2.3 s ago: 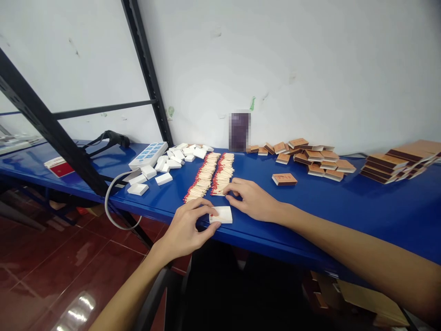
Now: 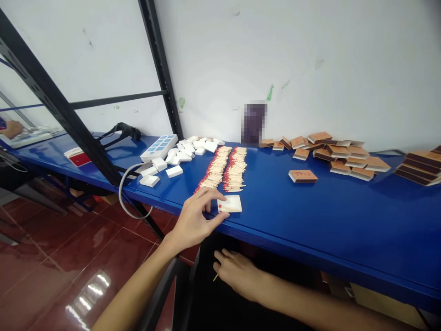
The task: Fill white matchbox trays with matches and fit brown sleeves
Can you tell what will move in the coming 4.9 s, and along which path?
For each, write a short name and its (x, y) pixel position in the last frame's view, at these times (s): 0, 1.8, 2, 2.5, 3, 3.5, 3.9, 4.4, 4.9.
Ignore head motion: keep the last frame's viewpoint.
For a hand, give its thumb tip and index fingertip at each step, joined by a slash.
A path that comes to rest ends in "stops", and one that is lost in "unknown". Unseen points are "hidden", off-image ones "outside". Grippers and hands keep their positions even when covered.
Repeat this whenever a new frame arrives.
white matchbox tray: (229, 204) (227, 203) (228, 206) (230, 213) (231, 213) (231, 213) (230, 204) stops
red-tipped match: (216, 277) hidden (227, 209) hidden hidden hidden hidden hidden hidden
red-tipped match: hidden hidden hidden hidden (234, 192) (231, 191) (228, 199) hidden hidden
left hand: (226, 211)/(226, 202) (223, 210)/(223, 200) (225, 214)/(224, 202) (228, 222)/(226, 215) (228, 222)/(227, 215) (228, 221)/(225, 210) (230, 213)/(223, 197) (230, 213)/(226, 206) (229, 214)/(226, 207)
right hand: (231, 283)/(217, 270) outside (235, 216)/(240, 221) (232, 192)/(233, 196) (242, 192)/(243, 197) (237, 190)/(240, 195) (235, 198)/(240, 203) (239, 189)/(240, 193) (236, 188)/(238, 193)

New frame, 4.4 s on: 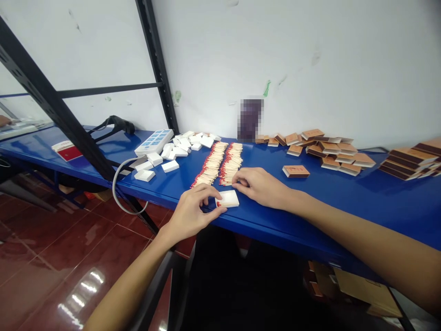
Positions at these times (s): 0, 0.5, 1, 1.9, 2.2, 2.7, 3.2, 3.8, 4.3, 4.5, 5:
red-tipped match: hidden hidden hidden hidden hidden (231, 183) (230, 183) (226, 191) (224, 195) stops
left hand: (226, 208)/(222, 201) (225, 209)/(222, 203) (225, 209)/(222, 195) (225, 207)/(224, 199) (225, 207)/(224, 199) (225, 207)/(224, 199) (225, 207)/(224, 199) (223, 205)/(221, 183) (223, 205)/(223, 189) stops
right hand: (235, 185)/(236, 189) (232, 183)/(233, 189) (237, 188)/(241, 192) (238, 181)/(238, 182) (239, 181)/(240, 183) (241, 183)/(240, 183) (242, 184)/(244, 186) (236, 196)/(237, 196) (234, 203)/(234, 206) (231, 203)/(233, 204) (230, 200)/(231, 201)

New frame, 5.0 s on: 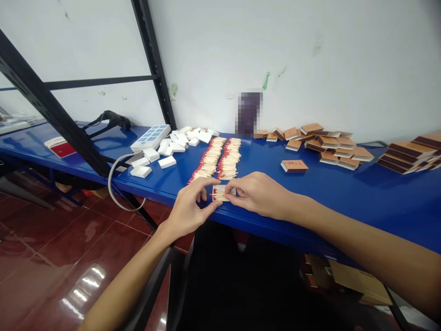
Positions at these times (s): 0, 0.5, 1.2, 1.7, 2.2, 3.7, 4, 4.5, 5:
right hand: (227, 196)/(228, 197) (229, 197)/(230, 197) (226, 195)/(225, 187) stops

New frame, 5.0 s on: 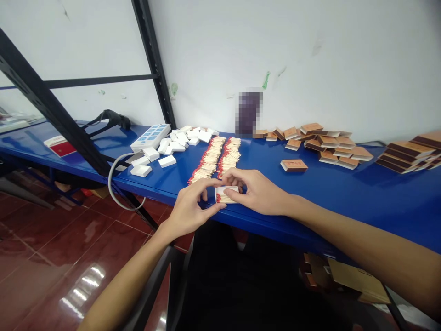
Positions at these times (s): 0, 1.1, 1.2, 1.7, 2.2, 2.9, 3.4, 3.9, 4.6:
red-tipped match: hidden (227, 181) (228, 179) (224, 190) hidden hidden hidden hidden hidden
red-tipped match: hidden hidden hidden hidden hidden (225, 179) (226, 181) (227, 185) (224, 195)
left hand: (226, 204)/(222, 185) (226, 209)/(223, 195) (224, 205)/(221, 188) (221, 201)/(218, 181) (224, 202)/(220, 183) (225, 206)/(222, 193) (225, 206)/(222, 193) (223, 205)/(220, 189) (224, 207)/(219, 187)
right hand: (227, 191)/(224, 188) (236, 179)/(239, 184) (237, 178)/(240, 181) (231, 187)/(235, 191) (230, 182)/(230, 185) (232, 180)/(230, 183) (233, 181)/(236, 186) (238, 183)/(234, 182) (233, 195)/(238, 199)

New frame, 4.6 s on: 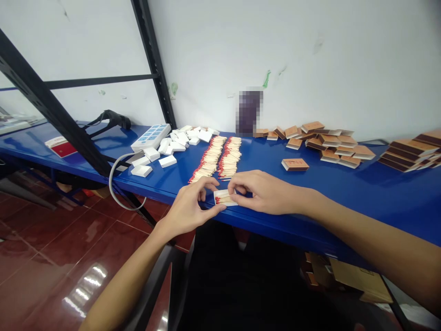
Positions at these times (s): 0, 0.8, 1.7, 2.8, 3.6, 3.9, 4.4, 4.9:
left hand: (225, 207)/(220, 187) (227, 206)/(221, 180) (227, 207)/(223, 193) (226, 208)/(225, 195) (225, 204)/(220, 191) stops
right hand: (233, 195)/(238, 199) (230, 196)/(235, 197) (235, 179)/(235, 181) (231, 179)/(235, 183) (235, 171)/(237, 174) (238, 175)/(238, 177) (237, 176)/(239, 178) (237, 179)/(240, 182)

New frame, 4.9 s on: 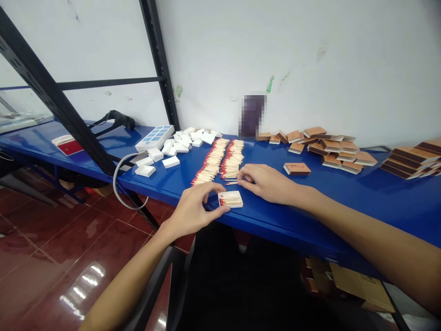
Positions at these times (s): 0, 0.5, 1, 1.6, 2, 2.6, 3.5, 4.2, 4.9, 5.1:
red-tipped match: (232, 183) (232, 186) (230, 186) (231, 188) (231, 191) (227, 195) hidden hidden hidden hidden
right hand: (239, 182)/(242, 185) (240, 180)/(241, 184) (237, 191)/(240, 192) (238, 185)/(240, 191) (237, 190)/(238, 193) (232, 190)/(237, 196) (236, 178)/(234, 180) stops

